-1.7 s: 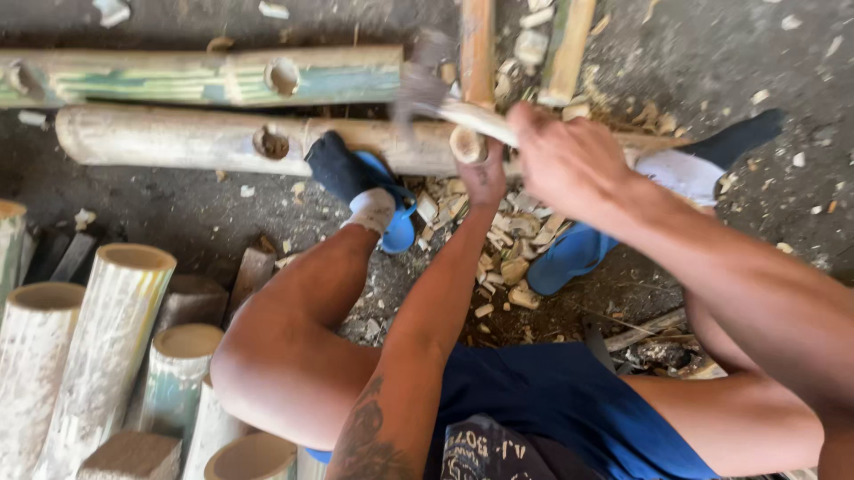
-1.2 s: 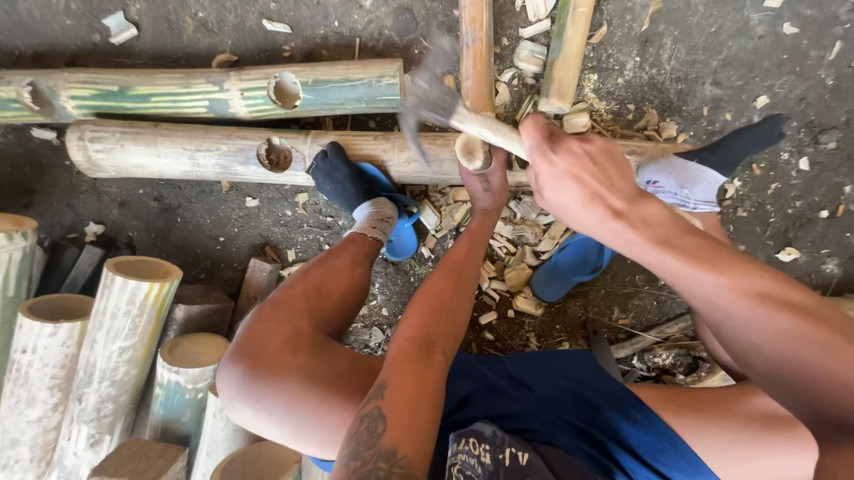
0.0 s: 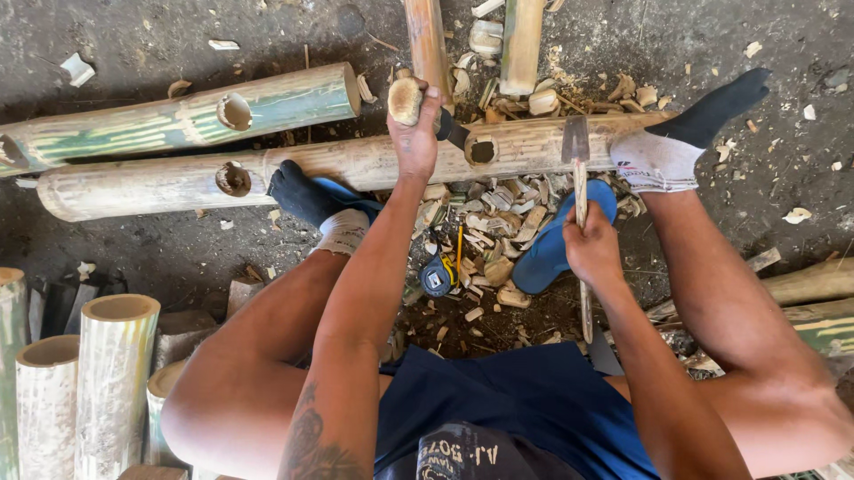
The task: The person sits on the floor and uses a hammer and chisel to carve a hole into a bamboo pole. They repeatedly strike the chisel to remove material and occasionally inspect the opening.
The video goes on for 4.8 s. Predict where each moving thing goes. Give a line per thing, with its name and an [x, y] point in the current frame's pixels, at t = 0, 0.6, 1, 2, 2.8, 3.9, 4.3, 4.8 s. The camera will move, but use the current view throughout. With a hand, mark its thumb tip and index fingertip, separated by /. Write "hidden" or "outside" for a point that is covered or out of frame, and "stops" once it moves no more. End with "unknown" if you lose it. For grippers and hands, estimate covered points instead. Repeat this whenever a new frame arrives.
claw hammer with wooden handle: [580, 193] [561, 112] [397, 129] [366, 124] [449, 150] [609, 169] [594, 171] [633, 106]
wooden-handled chisel: [424, 115] [422, 136] [407, 143] [426, 147] [442, 152] [489, 136] [469, 79] [472, 102]
left hand: [435, 91]/[426, 84] [446, 132]/[437, 117] [432, 130]/[428, 116] [453, 129]/[445, 116] [469, 141]/[462, 129] [527, 140]/[504, 116] [492, 65]/[489, 38] [491, 106]/[492, 71]
right hand: [572, 224]/[572, 218] [575, 167]/[580, 144] [454, 146]/[447, 117] [452, 152]/[449, 131] [496, 164]/[491, 149] [593, 194]/[596, 187] [581, 199]/[583, 192] [607, 136]/[613, 122]

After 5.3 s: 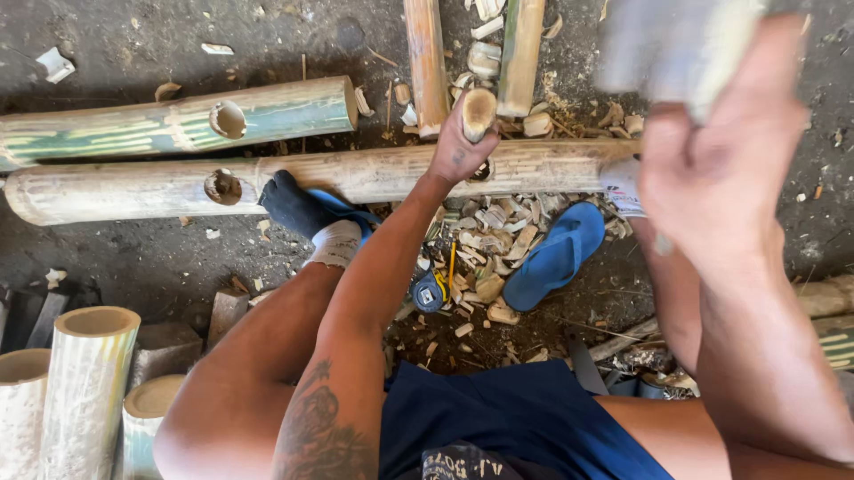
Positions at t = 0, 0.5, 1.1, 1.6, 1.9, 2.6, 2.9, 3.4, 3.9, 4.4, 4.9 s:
claw hammer with wooden handle: [707, 60] [603, 50] [693, 99] [604, 108] [518, 152] [600, 168] [597, 170] [603, 162] [642, 133] [610, 109] [705, 128]
wooden-handled chisel: [476, 125] [465, 131] [473, 129] [480, 132] [467, 145] [519, 158] [466, 65] [479, 100] [475, 109] [475, 116] [476, 130]
left hand: [496, 131]/[491, 97] [488, 138]/[482, 116] [495, 140]/[485, 111] [495, 149]/[493, 121] [493, 155]/[487, 124] [526, 164]/[525, 132] [490, 70]/[473, 47] [499, 106]/[492, 74] [497, 113]/[487, 80] [498, 123]/[485, 89] [496, 139]/[483, 112]
right hand: [651, 118]/[654, 93] [595, 142]/[605, 113] [556, 133]/[563, 101] [554, 145]/[560, 119] [544, 191]/[548, 176] [591, 189]/[594, 181] [582, 194]/[586, 186] [587, 188]/[591, 180] [616, 151]/[628, 148] [582, 151]/[593, 130] [588, 157]/[597, 124]

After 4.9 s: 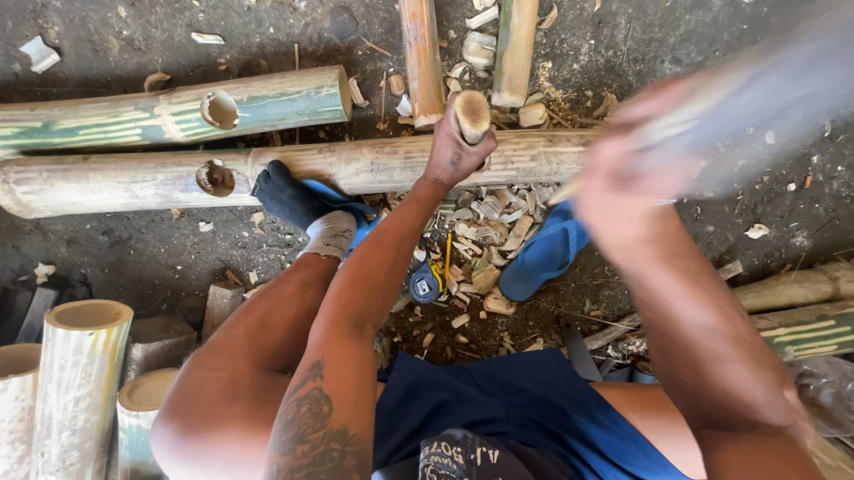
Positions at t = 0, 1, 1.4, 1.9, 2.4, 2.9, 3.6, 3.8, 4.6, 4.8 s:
claw hammer with wooden handle: [701, 120] [731, 99] [639, 82] [559, 147] [614, 149] [634, 163] [591, 157] [594, 147] [564, 119] [501, 131]
wooden-handled chisel: [472, 123] [469, 134] [477, 135] [510, 126] [509, 141] [522, 140] [461, 112] [457, 112] [463, 139] [467, 139]
left hand: [493, 132]/[479, 104] [491, 142]/[477, 119] [496, 146]/[485, 121] [514, 146]/[508, 108] [522, 155]/[524, 116] [534, 159]/[532, 120] [490, 107]/[469, 87] [485, 107]/[466, 89] [489, 145]/[470, 118] [492, 153]/[481, 136]
right hand: [585, 149]/[594, 116] [584, 141]/[579, 119] [606, 145]/[610, 126] [562, 184]/[567, 174] [600, 169]/[606, 162] [616, 189]/[619, 183] [578, 184]/[581, 175] [582, 175]/[585, 165] [549, 164]/[558, 137] [541, 171]/[547, 144]

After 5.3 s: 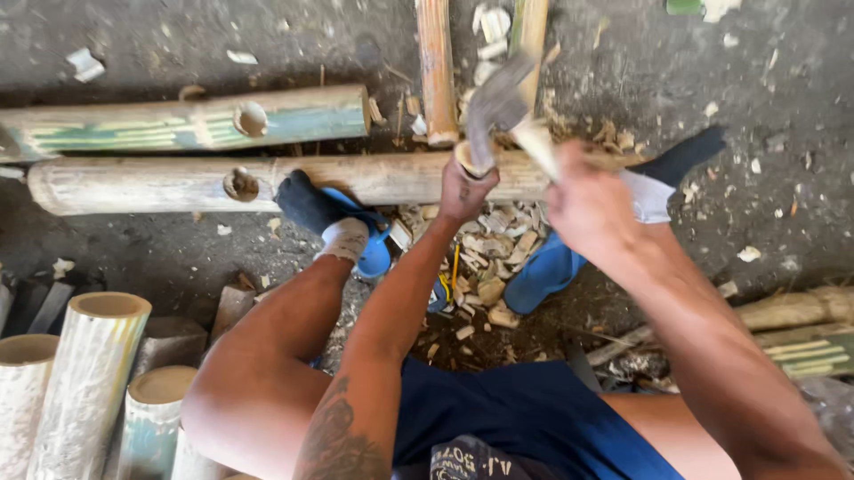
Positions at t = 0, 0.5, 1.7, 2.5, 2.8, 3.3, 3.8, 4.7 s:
claw hammer with wooden handle: [528, 136] [551, 125] [539, 182] [525, 152] [532, 151] [602, 138] [610, 73] [677, 32]
wooden-handled chisel: [472, 160] [475, 158] [477, 165] [481, 147] [464, 128] [497, 100] [509, 106] [516, 112]
pale bamboo pole with two holes: [342, 180] [342, 180] [342, 180] [359, 182] [365, 176] [367, 167] stops
left hand: [502, 169]/[487, 147] [501, 162]/[487, 142] [501, 177]/[493, 159] [515, 171]/[512, 156] [487, 131]/[465, 101] [523, 85]/[504, 66] [532, 101]/[510, 79] [538, 115]/[520, 93]
right hand: [573, 188]/[579, 167] [585, 178]/[596, 152] [547, 200]/[552, 191] [524, 167]/[533, 159] [525, 162]/[537, 156] [589, 155]/[595, 150] [603, 113]/[614, 95] [628, 63]/[644, 20]

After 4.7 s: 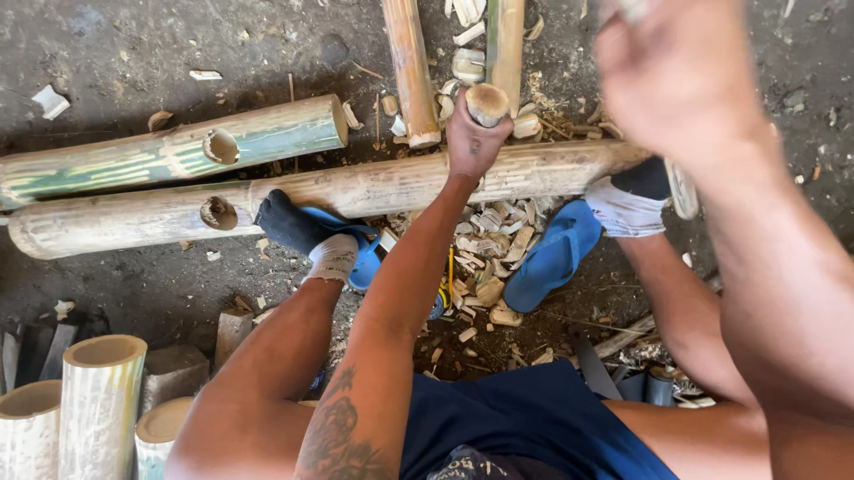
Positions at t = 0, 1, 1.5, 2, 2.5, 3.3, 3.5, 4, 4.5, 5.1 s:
claw hammer with wooden handle: [640, 27] [545, 165] [580, 147] [509, 146] [515, 139] [525, 159] [519, 161] [555, 202] [575, 198] [588, 194]
wooden-handled chisel: [484, 112] [443, 139] [451, 128] [481, 150] [483, 147] [489, 163] [490, 156] [439, 152] [483, 155] [482, 150]
left hand: [508, 113]/[487, 90] [462, 131]/[427, 115] [474, 116]/[454, 96] [510, 150]/[486, 122] [508, 156]/[481, 119] [513, 166]/[495, 137] [512, 167]/[498, 143] [468, 147]/[445, 131] [503, 154]/[496, 131] [508, 154]/[504, 131]
right hand: [588, 66]/[601, 17] [554, 198]/[558, 185] [583, 174]/[581, 163] [557, 175]/[556, 159] [561, 179]/[565, 163] [551, 189]/[558, 166] [537, 211]/[548, 188] [561, 232]/[566, 217] [574, 230]/[577, 218] [583, 225]/[589, 211]

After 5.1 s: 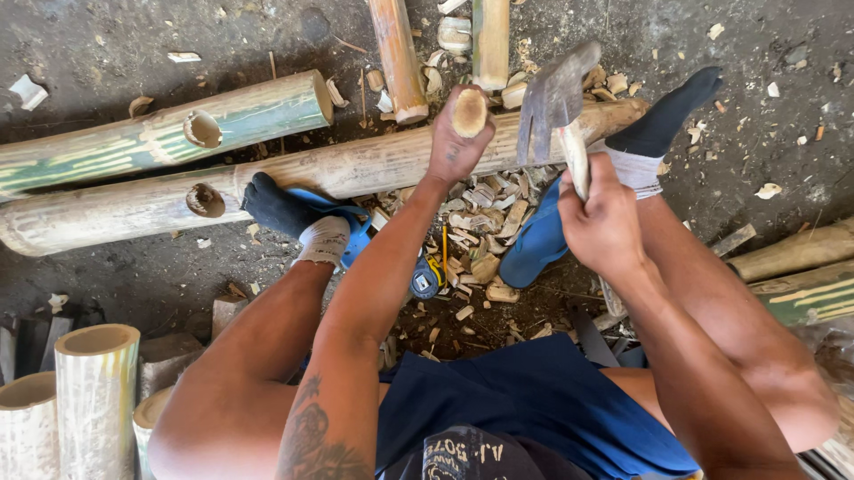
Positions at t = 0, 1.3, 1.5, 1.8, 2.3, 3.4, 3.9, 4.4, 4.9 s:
claw hammer with wooden handle: [574, 153] [514, 154] [539, 148] [553, 151] [571, 144] [526, 139] [521, 169] [547, 165] [544, 168]
wooden-handled chisel: [467, 120] [476, 156] [419, 123] [439, 93] [466, 120] [467, 152] [473, 160] [426, 134] [416, 123]
left hand: [493, 122]/[488, 98] [496, 173]/[491, 135] [443, 120]/[435, 109] [469, 92]/[452, 64] [490, 129]/[492, 104] [486, 174]/[483, 140] [494, 154]/[479, 131] [459, 115]/[406, 110] [443, 109]/[410, 91]
right hand: [571, 186]/[575, 171] [531, 184]/[540, 159] [547, 179]/[553, 164] [554, 177]/[554, 162] [566, 177]/[569, 165] [545, 188]/[560, 162] [530, 201]/[534, 186] [547, 194]/[546, 184] [542, 196]/[540, 187]

